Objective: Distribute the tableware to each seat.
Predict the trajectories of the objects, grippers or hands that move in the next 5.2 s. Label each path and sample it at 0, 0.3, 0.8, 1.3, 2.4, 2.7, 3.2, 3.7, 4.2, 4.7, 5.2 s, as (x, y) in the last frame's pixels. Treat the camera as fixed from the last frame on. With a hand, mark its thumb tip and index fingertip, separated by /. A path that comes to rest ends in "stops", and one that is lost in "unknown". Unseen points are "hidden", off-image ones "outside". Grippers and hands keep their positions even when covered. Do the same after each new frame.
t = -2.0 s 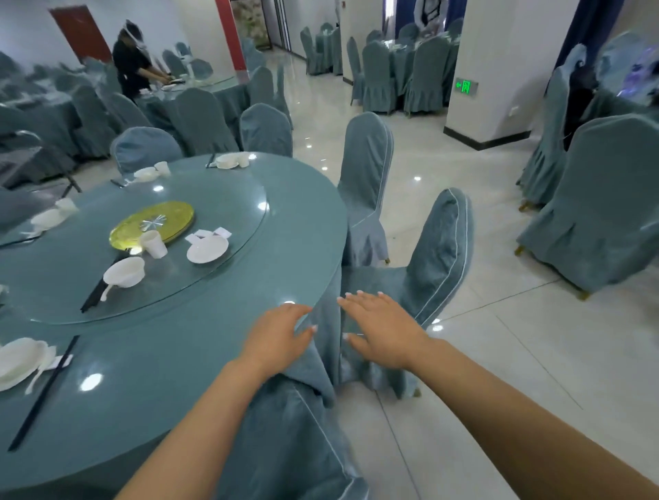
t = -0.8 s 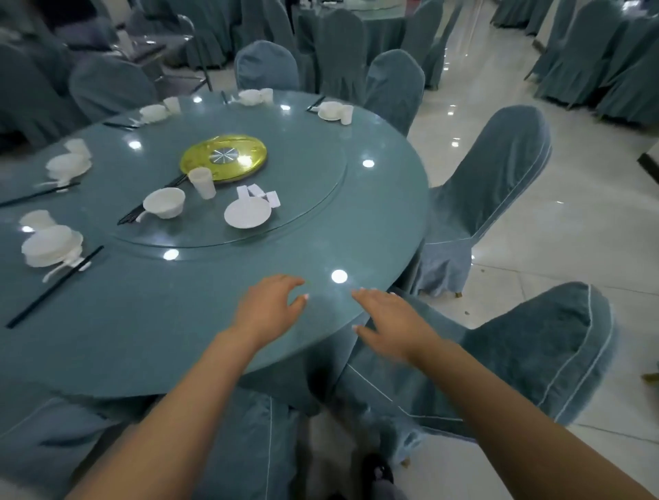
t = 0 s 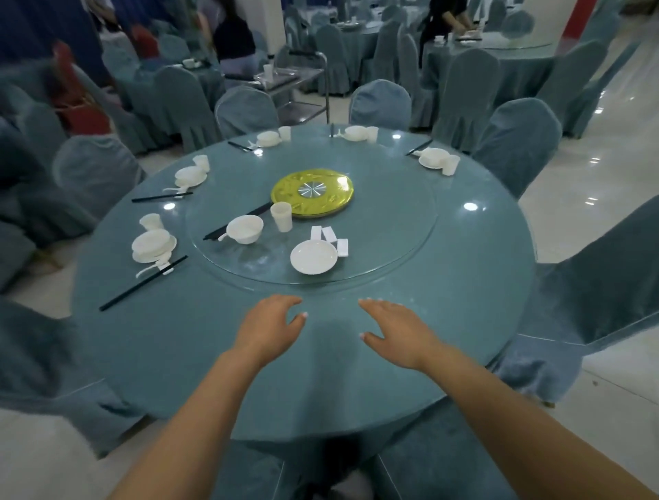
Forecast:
small white plate: (314, 257) (314, 257) (314, 257) (314, 257) (308, 261) (303, 262) (274, 274) (237, 305) (239, 325) (252, 331) (253, 347)
left hand: (304, 312)/(298, 297) (291, 275)/(288, 265) (280, 256)/(276, 248) (292, 258)/(282, 254) (284, 264)/(287, 261) (280, 263)/(281, 259) (250, 277)/(248, 272) (209, 308)/(209, 305) (210, 328)/(210, 324) (222, 328)/(221, 323) (224, 302)/(220, 299)
right hand: (360, 331)/(358, 295) (340, 290)/(341, 265) (321, 269)/(323, 252) (324, 268)/(330, 251) (314, 258)/(318, 250) (313, 260)/(317, 251) (298, 276)/(293, 268) (275, 292)/(268, 294) (278, 295)/(273, 296) (292, 296)/(284, 296) (291, 281)/(287, 273)

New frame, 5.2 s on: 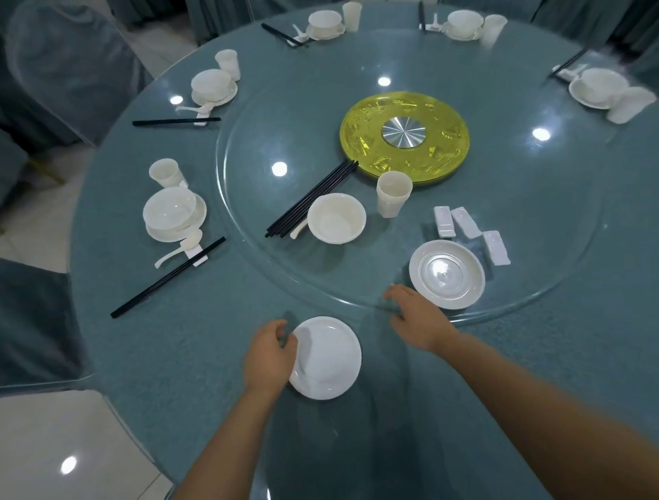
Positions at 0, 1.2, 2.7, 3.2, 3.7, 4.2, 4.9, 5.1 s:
white bowl: (337, 218) (353, 223) (324, 354) stops
left hand: (292, 335)/(284, 323) (331, 237)/(336, 234) (293, 359)/(296, 350) (289, 358)/(289, 335) (294, 327)/(280, 308) (304, 317)/(293, 299) (339, 312)/(329, 293) (356, 291)/(345, 274)
right hand: (396, 316)/(384, 295) (378, 227)/(381, 235) (360, 350)/(349, 348) (354, 350)/(342, 339) (367, 331)/(381, 291) (384, 338)/(394, 293) (410, 343)/(426, 295) (421, 328)/(429, 298)

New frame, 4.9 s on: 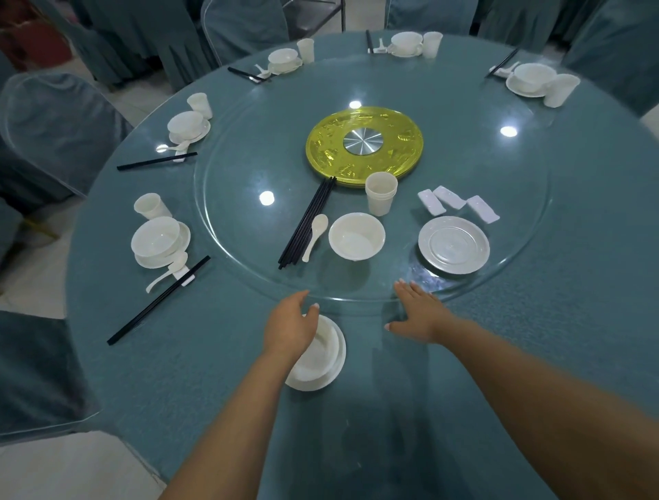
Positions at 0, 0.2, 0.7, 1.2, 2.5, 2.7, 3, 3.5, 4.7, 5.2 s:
white cup: (381, 192) (381, 192) (381, 192) (378, 197) (305, 238) (273, 276) (247, 316) (250, 331) stops
left hand: (313, 303)/(304, 289) (327, 281)/(317, 269) (341, 208)/(339, 197) (364, 203)/(378, 186) (302, 247)/(283, 222) (273, 280)/(251, 262) (243, 323)/(238, 310) (250, 339)/(243, 320) (254, 336)/(245, 305) (301, 312)/(280, 294)
right hand: (385, 324)/(396, 279) (392, 307)/(398, 281) (399, 212)/(399, 197) (403, 210)/(383, 187) (344, 252)/(312, 231) (310, 283)/(279, 266) (285, 312)/(249, 311) (289, 323)/(256, 328) (390, 314)/(392, 291) (370, 317)/(382, 291)

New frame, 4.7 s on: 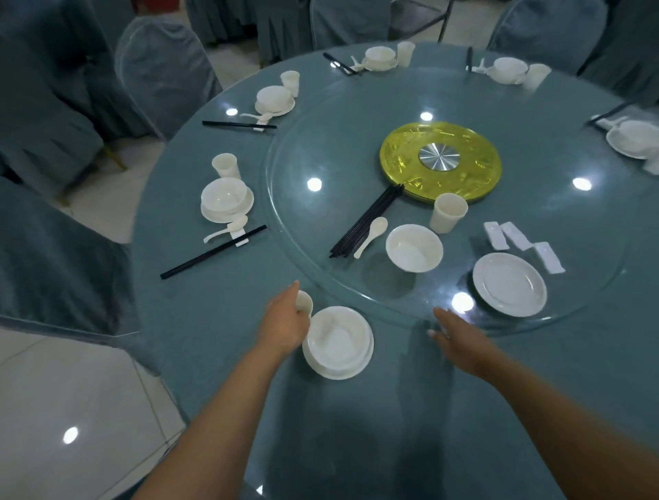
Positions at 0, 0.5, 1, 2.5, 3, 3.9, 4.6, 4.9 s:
white chopstick rest: (549, 258) (549, 258) (549, 258) (439, 320) (394, 361) stops
left hand: (297, 311)/(294, 280) (345, 302)/(329, 279) (387, 299)/(375, 274) (377, 305)/(376, 280) (354, 323)/(363, 292) (353, 316)/(360, 288) (351, 244)/(347, 250) (366, 240)/(352, 250)
right hand: (429, 330)/(434, 309) (408, 327)/(424, 306) (429, 308)/(430, 288) (446, 333)/(445, 313) (404, 366)/(399, 348) (399, 361)/(396, 345) (430, 319)/(438, 289) (435, 322)/(442, 292)

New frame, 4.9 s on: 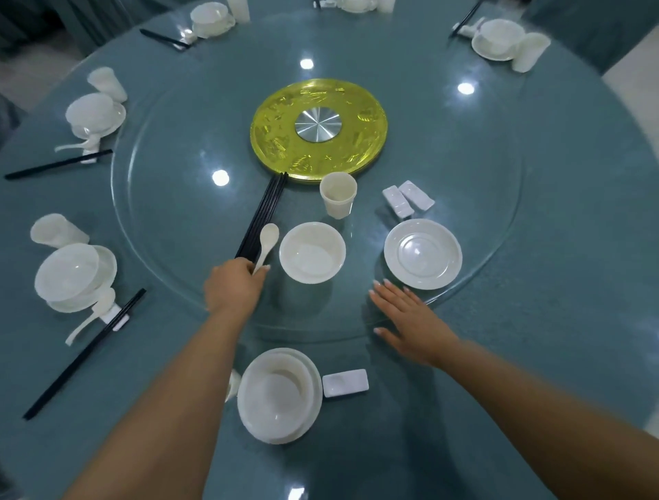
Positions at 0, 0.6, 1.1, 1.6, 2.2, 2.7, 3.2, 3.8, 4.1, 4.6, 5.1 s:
white soup spoon: (266, 244) (275, 247) (273, 259) (330, 358) (339, 408) (335, 403) (336, 400) (335, 394) (335, 392) (334, 391) (338, 398)
left hand: (267, 263)/(255, 283) (270, 270)/(262, 286) (272, 281)/(272, 294) (337, 378)/(342, 392) (347, 433)/(350, 435) (345, 431)/(347, 433) (344, 433)/(347, 436) (342, 429)/(346, 432) (340, 429)/(345, 432) (337, 436)/(340, 444) (311, 376)/(311, 367)
right hand: (374, 327)/(371, 286) (384, 322)/(381, 282) (388, 320)/(386, 280) (377, 351)/(377, 315) (365, 408)/(357, 368) (359, 388)/(355, 356) (357, 392)/(357, 372) (358, 392)/(357, 373) (359, 392)/(357, 373) (361, 399)/(358, 372) (369, 384)/(370, 349)

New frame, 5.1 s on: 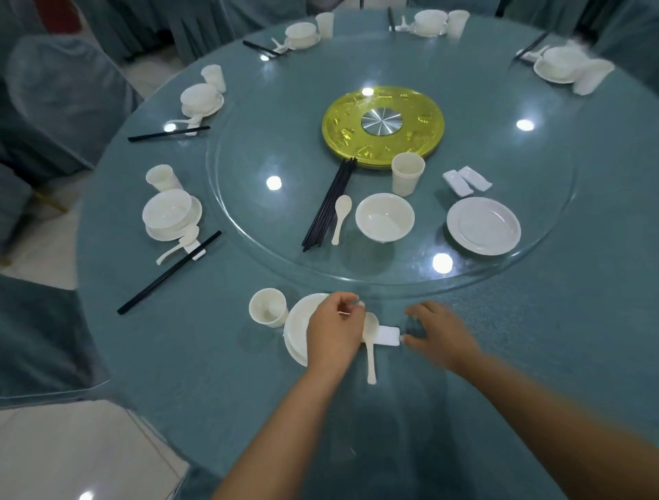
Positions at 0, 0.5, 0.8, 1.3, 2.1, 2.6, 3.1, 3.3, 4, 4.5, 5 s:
pair of black chopsticks: hidden (329, 203) (329, 203) (329, 203) (327, 200) (313, 192) (357, 207) (397, 248) (404, 287) (405, 358) (400, 388)
left hand: (357, 302)/(357, 298) (324, 255)/(313, 248) (321, 248)/(308, 240) (319, 246)/(311, 249) (317, 241)/(310, 255) (306, 232)/(299, 246) (358, 273)/(365, 283) (388, 321)/(392, 333) (394, 370)/(400, 368) (385, 407)/(380, 395) (375, 423)/(369, 411)
right hand: (402, 335)/(406, 309) (395, 348)/(392, 325) (396, 343)/(393, 325) (398, 351)/(399, 333) (390, 342)/(395, 322) (388, 335)/(393, 315) (391, 293)/(394, 287) (405, 260)/(387, 268) (397, 292)/(393, 299) (398, 355)/(400, 357) (393, 380)/(399, 388)

